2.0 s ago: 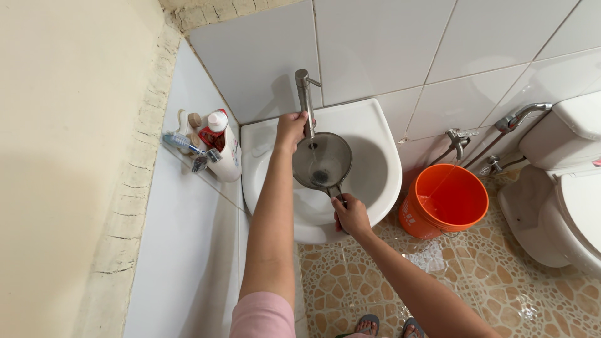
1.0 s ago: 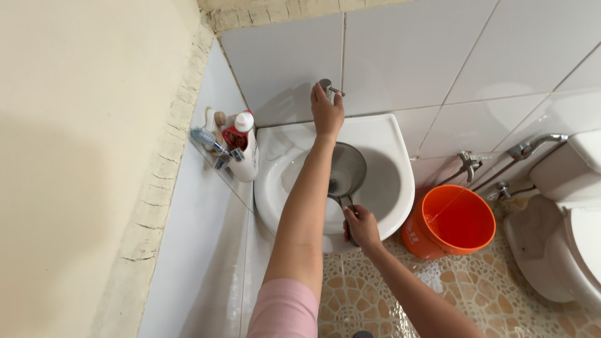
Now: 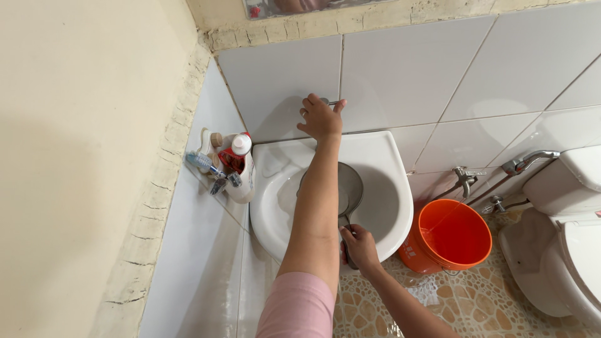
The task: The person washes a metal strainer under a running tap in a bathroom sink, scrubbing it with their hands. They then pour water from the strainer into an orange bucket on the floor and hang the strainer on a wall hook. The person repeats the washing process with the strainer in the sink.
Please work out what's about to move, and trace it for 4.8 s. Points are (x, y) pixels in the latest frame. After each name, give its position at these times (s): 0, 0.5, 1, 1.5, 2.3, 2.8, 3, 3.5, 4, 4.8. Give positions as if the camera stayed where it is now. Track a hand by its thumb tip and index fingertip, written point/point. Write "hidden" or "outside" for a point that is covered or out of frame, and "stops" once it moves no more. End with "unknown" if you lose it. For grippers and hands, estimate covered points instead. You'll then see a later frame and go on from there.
gray translucent dipper (strainer) with handle: (342, 191) (334, 191) stops
left hand: (344, 101)/(316, 102) (309, 179)/(291, 176) (335, 224)/(337, 230) (335, 224)/(339, 235) (352, 224)/(343, 232) (353, 230)/(347, 231) (351, 236)/(345, 233) (346, 233)/(341, 236) stops

